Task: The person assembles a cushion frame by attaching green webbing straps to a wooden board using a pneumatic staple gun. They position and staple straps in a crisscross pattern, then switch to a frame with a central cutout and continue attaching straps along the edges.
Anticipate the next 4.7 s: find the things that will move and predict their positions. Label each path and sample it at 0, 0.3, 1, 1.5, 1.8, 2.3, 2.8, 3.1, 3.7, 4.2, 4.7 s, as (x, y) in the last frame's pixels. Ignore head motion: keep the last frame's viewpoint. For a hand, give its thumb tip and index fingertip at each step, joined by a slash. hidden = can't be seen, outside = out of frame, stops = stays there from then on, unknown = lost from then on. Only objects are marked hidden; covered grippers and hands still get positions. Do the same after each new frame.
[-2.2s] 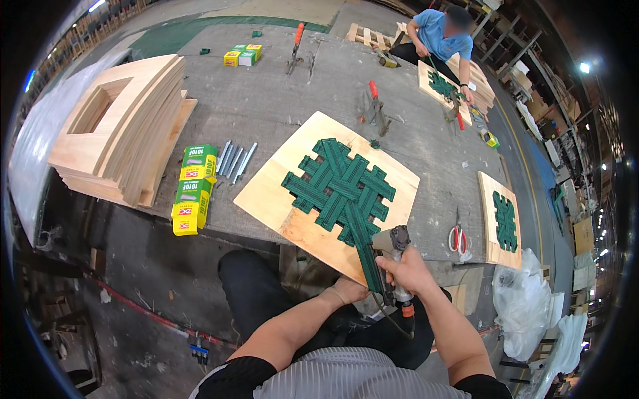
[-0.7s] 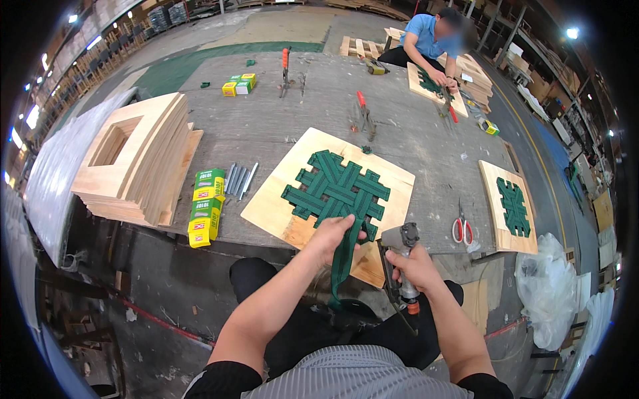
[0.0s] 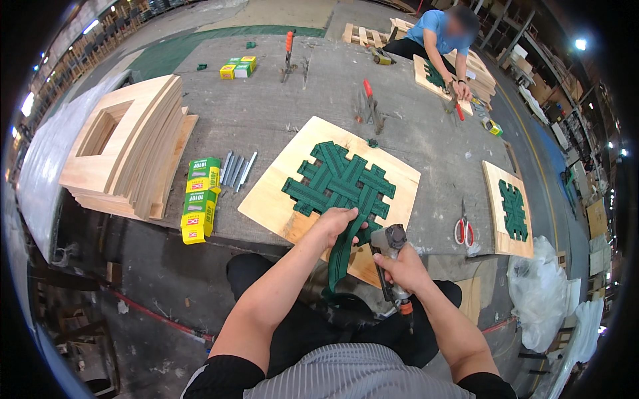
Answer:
pneumatic staple gun: (392, 259) (388, 260) (447, 234) (451, 221) (453, 215) stops
red and white handled scissors: (463, 226) (463, 226) (463, 226) (461, 224) (459, 222) (449, 246) (397, 242) (396, 239) (390, 248) (477, 227) (475, 231)
long green webbing strap: (340, 254) (342, 254) (333, 248) (334, 248) (329, 255) (332, 258) (341, 257) (343, 256) (346, 262) (318, 285) (350, 272)
left hand: (357, 208)/(363, 219) (358, 207)/(364, 218) (347, 206)/(353, 216) (350, 206)/(354, 215) (345, 208)/(349, 217) (351, 210)/(351, 221) (361, 218)/(362, 229) (362, 218)/(363, 230) (365, 231)/(369, 233) (323, 288)/(323, 273) (362, 276)/(364, 264)
right hand: (376, 257)/(380, 249) (372, 259)/(378, 247) (441, 212)/(440, 216) (446, 211)/(445, 219) (453, 235)/(463, 221) (434, 250)/(442, 228) (395, 250)/(392, 234) (397, 246)/(393, 234) (386, 254)/(382, 240) (469, 228)/(479, 219) (441, 214)/(450, 214)

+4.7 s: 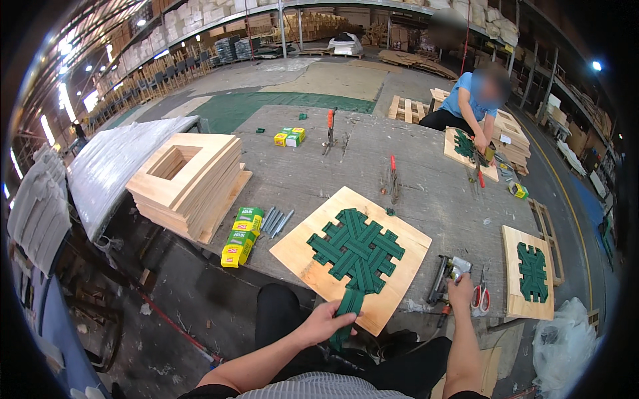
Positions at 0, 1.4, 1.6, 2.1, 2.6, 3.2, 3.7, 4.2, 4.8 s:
wooden board with woven green webbing: (354, 250) (354, 250) (354, 250) (354, 250) (351, 253) (347, 267) (358, 265) (356, 252) (361, 255)
long green webbing strap: (346, 313) (336, 286) (336, 286) (330, 286) (326, 324) hidden hidden (298, 323) (301, 320)
left hand: (355, 317)/(360, 310) (357, 248)/(363, 235) (361, 244)/(367, 232) (330, 262)/(336, 257) (332, 312)/(335, 310) (287, 285)/(301, 281) (268, 261)/(298, 268) (287, 293)/(297, 294) (296, 298)/(302, 298)
right hand: (451, 279)/(461, 278) (392, 138)/(393, 144) (419, 159)/(421, 153) (375, 342)/(377, 341) (377, 315)/(370, 312) (452, 323)/(428, 321) (407, 320)/(401, 315) (402, 297)/(399, 298) (400, 316)/(397, 321)

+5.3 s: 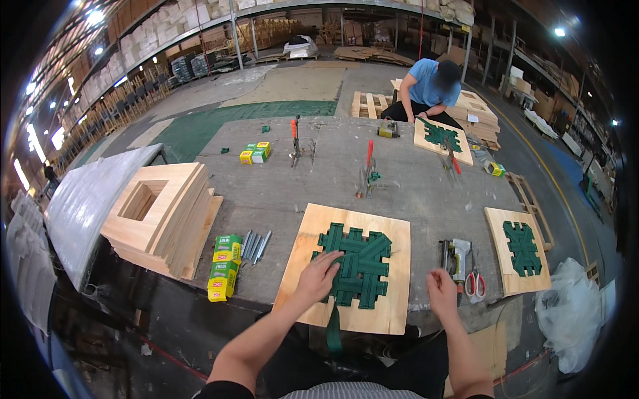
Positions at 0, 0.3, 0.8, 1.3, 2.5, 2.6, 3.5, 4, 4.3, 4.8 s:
long green webbing strap: (333, 324) (334, 314) (333, 309) (333, 307) (331, 327) (341, 328) (377, 299) (352, 284) (349, 278) (344, 269)
toggle clamp with red handle: (368, 168) (368, 168) (372, 185) (380, 194) (369, 183) stops
left hand: (339, 264)/(342, 249) (341, 273)/(346, 258) (335, 285)/(345, 264) (336, 285)/(347, 263) (327, 279)/(316, 250) (332, 289)/(319, 257) (358, 271)/(351, 268) (360, 273)/(350, 268) (351, 254)/(347, 251) (337, 255)/(340, 253)
right hand: (428, 278)/(429, 276) (394, 198)/(394, 190) (353, 138)/(362, 134) (363, 151)/(367, 150) (331, 337)/(328, 333) (345, 341)/(341, 339) (395, 326)/(396, 315) (354, 280)/(352, 279) (359, 269)/(355, 275) (369, 252)/(357, 266)

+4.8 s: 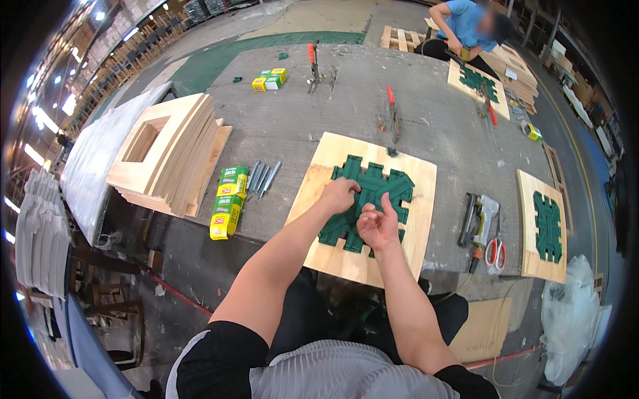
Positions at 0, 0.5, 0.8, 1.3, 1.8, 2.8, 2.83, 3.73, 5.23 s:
long green webbing strap: (359, 207) (360, 205) (358, 202) (386, 250) (394, 244) (400, 254) (400, 254) (399, 249) (396, 257)
left hand: (353, 191)/(357, 189) (359, 189)/(358, 189) (361, 188)/(359, 189) (352, 158)/(350, 162) (354, 181)/(352, 157) (352, 171)/(352, 178) (354, 173)/(354, 180) (352, 188)/(349, 182) (347, 181)/(343, 166)
right hand: (389, 192)/(373, 206) (376, 187)/(378, 208) (377, 187)/(367, 201) (395, 269)/(413, 258) (399, 270)/(412, 257) (376, 198)/(377, 191) (375, 193)/(375, 187) (361, 180)/(359, 177) (496, 218)/(501, 223)

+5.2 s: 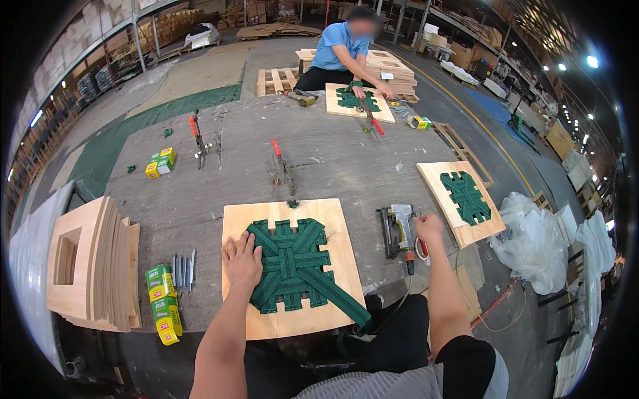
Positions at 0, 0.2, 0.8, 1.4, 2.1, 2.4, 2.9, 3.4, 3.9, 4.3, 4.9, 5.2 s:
pneumatic staple gun: (398, 230) (397, 232) (296, 215) (272, 232) (268, 232) (267, 234) (270, 233) (278, 228) (386, 239) (388, 245) stops
long green webbing strap: (334, 293) (333, 294) (333, 293) (331, 292) (329, 291) (331, 291) (330, 292) (331, 292) (334, 296) (334, 296) (326, 301) (333, 307)
right hand: (411, 218)/(418, 218) (398, 228)/(409, 226) (285, 206)/(294, 197) (254, 227)/(259, 219) (253, 231)/(258, 228) (252, 234)/(257, 230) (254, 233)/(258, 227) (260, 225)/(264, 218) (382, 214)/(380, 220) (375, 290)/(378, 275) (339, 324)/(349, 295) (357, 323)/(358, 326)

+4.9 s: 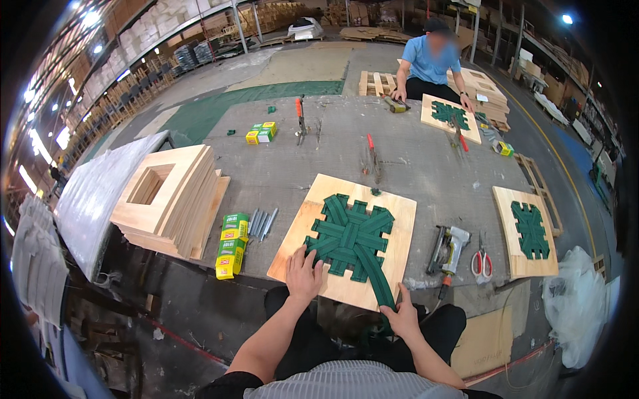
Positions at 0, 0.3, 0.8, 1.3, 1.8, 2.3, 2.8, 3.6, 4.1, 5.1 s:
pneumatic staple gun: (448, 250) (448, 250) (448, 250) (448, 250) (448, 250) (448, 250) (448, 250) (448, 250) (448, 250) (439, 262)
long green webbing strap: (379, 283) (384, 288) (379, 289) (379, 281) (386, 288) (388, 298) (385, 297) (377, 287) stops
left hand: (320, 261)/(313, 250) (340, 277)/(343, 276) (391, 299)/(394, 316) (368, 315)/(365, 294) (358, 305)/(377, 272) (358, 304)/(378, 274) (357, 305)/(380, 279) (380, 338)/(381, 323) (399, 315)/(407, 303) (401, 314)/(407, 303)
right hand: (382, 311)/(401, 288) (398, 314)/(398, 317) (411, 295)/(401, 301) (374, 268)/(368, 278) (390, 300)/(384, 311) (392, 318)/(388, 330) (393, 322)/(390, 334) (388, 316)/(385, 324) (390, 320)/(388, 322) (431, 252)/(435, 247)

